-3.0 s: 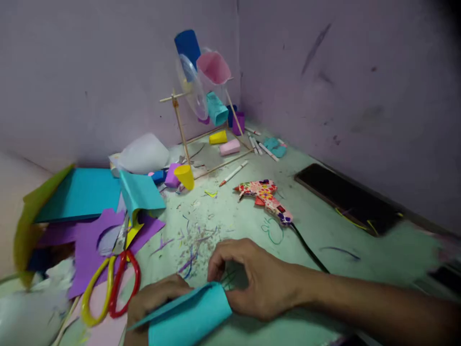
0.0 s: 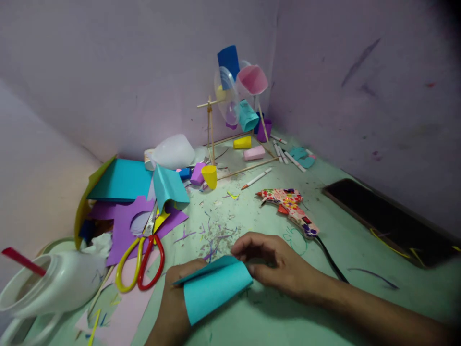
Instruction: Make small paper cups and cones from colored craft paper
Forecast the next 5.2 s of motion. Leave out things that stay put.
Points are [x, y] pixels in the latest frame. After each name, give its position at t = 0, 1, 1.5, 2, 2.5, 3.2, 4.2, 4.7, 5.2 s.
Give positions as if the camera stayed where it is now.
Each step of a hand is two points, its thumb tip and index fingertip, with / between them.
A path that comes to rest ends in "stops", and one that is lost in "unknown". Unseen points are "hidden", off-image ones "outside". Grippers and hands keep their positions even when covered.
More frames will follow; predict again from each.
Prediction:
rolled teal paper: [215, 286] [224, 276] [225, 272] [224, 281] [224, 273] [224, 281] [201, 264] [208, 268] [208, 279]
crumpled white tissue: [99, 246] [99, 246] [99, 246] [99, 246] [85, 238] [236, 206] [216, 198] [194, 205] [86, 250]
left hand: [217, 281]/[219, 281] [212, 289]/[206, 303] [197, 279]/[205, 285] [203, 285]/[198, 296] [208, 280]/[212, 277] [207, 278]/[203, 291] [185, 268]/[187, 267] [183, 270]/[181, 282] [186, 277]/[182, 285]
right hand: [249, 272]/[234, 255] [234, 294]/[231, 250] [239, 289]/[234, 247] [118, 242]/[97, 232] [97, 245]/[84, 246] [232, 214]/[228, 205] [222, 202]/[215, 188] [191, 199]/[200, 211] [90, 237]/[96, 227]

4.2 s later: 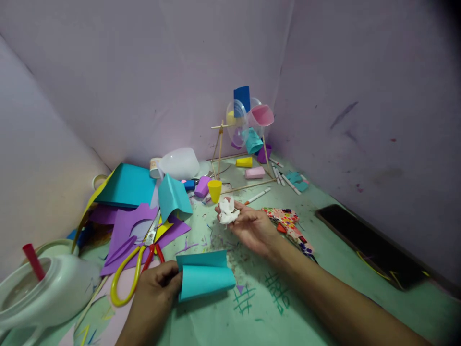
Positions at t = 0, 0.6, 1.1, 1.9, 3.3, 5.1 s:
rolled teal paper: [205, 276] [214, 280] [213, 291] stops
crumpled white tissue: [228, 210] [212, 214] [105, 247] stops
patterned hot glue gun: [288, 225] [288, 225] [288, 225] [288, 225] [288, 225] [276, 280]
left hand: [190, 279]/[191, 278] [189, 281]/[187, 294] [190, 288]/[187, 297] [195, 288]/[187, 297] [192, 286]/[188, 299] [196, 277]/[204, 290]
right hand: [233, 215]/[226, 202] [205, 209]/[212, 222] [92, 240]/[98, 230] unknown

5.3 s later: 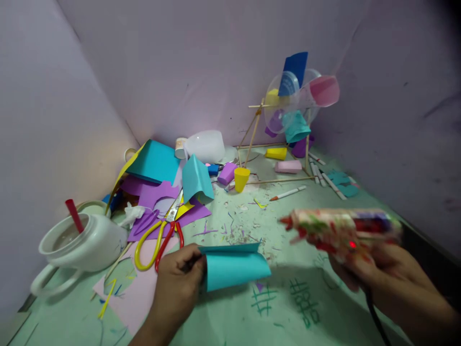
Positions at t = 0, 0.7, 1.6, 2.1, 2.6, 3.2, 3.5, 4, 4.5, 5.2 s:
rolled teal paper: [233, 266] [225, 263] [245, 276] [270, 275] [262, 272] [257, 273] [271, 297] [262, 290] [257, 269] [216, 239]
patterned hot glue gun: [340, 231] [325, 218] [325, 230] stops
left hand: [208, 260]/[209, 271] [212, 259]/[209, 251] [234, 274]/[227, 267] [250, 282]/[245, 276] [291, 324]/[274, 283] [275, 305]/[263, 274] [273, 309]/[268, 283] [268, 300]/[266, 276] [256, 286]/[244, 252] [206, 232]/[216, 227]
right hand: [337, 257]/[326, 260] [321, 222]/[323, 238] [294, 298]/[273, 265] [293, 286]/[291, 273] [269, 304]/[259, 274] [291, 318]/[299, 268] [290, 330]/[279, 314] [282, 318]/[270, 298] [288, 310]/[282, 249] [283, 264]/[274, 255]

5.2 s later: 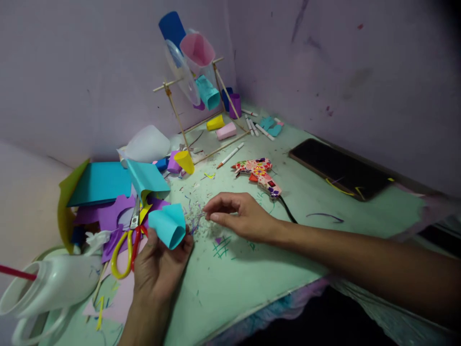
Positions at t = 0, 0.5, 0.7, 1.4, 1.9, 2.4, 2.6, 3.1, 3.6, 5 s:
rolled teal paper: [168, 225] [164, 227] [169, 225] [169, 227] [180, 234] [184, 232] [186, 233] [184, 234] [187, 230] [185, 226]
left hand: [156, 224]/[163, 216] [155, 225]/[157, 214] [161, 225]/[161, 218] [157, 226]/[158, 222] [175, 223]/[178, 229] [192, 233]/[185, 228] [193, 234]/[185, 226] [184, 229]/[186, 230] [191, 235]/[189, 232] [186, 233]/[184, 246]
right hand: [209, 218]/[203, 215] [189, 243]/[182, 234] [186, 250]/[181, 249] [181, 250]/[186, 213] [180, 242]/[187, 235] [187, 245]/[190, 235] [187, 248]/[191, 234] [187, 232]/[192, 236] [193, 232]/[192, 227] [194, 238]/[197, 230]

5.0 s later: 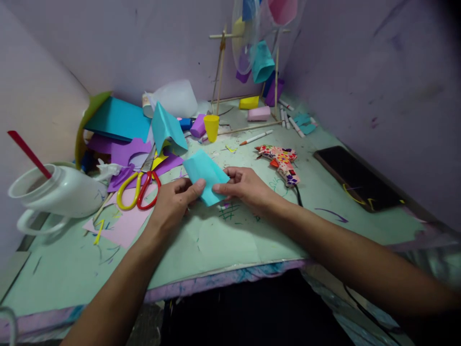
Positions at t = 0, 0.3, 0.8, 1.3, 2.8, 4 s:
rolled teal paper: [207, 177] [208, 178] [210, 179] [207, 176] [211, 171] [224, 156]
left hand: [207, 182]/[200, 194] [212, 192]/[208, 178] [212, 192]/[207, 182] [208, 188]/[202, 177] [187, 174]/[195, 181] [140, 186]/[138, 185]
right hand: [212, 189]/[215, 185] [212, 198]/[209, 179] [213, 196]/[212, 178] [215, 197]/[210, 168] [220, 181]/[224, 179] [240, 148]/[240, 155]

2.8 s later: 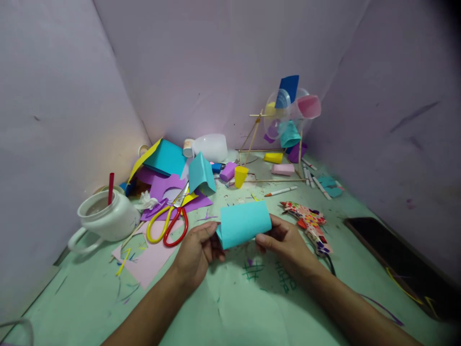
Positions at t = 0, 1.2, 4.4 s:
rolled teal paper: [243, 224] [258, 212] [258, 211]
scissors with red and yellow handles: [173, 214] [172, 215] [204, 249]
left hand: [223, 223]/[226, 230] [171, 220]/[168, 217] [194, 258]/[209, 244]
right hand: [253, 237]/[254, 233] [276, 210]/[272, 214] [280, 215]/[272, 222]

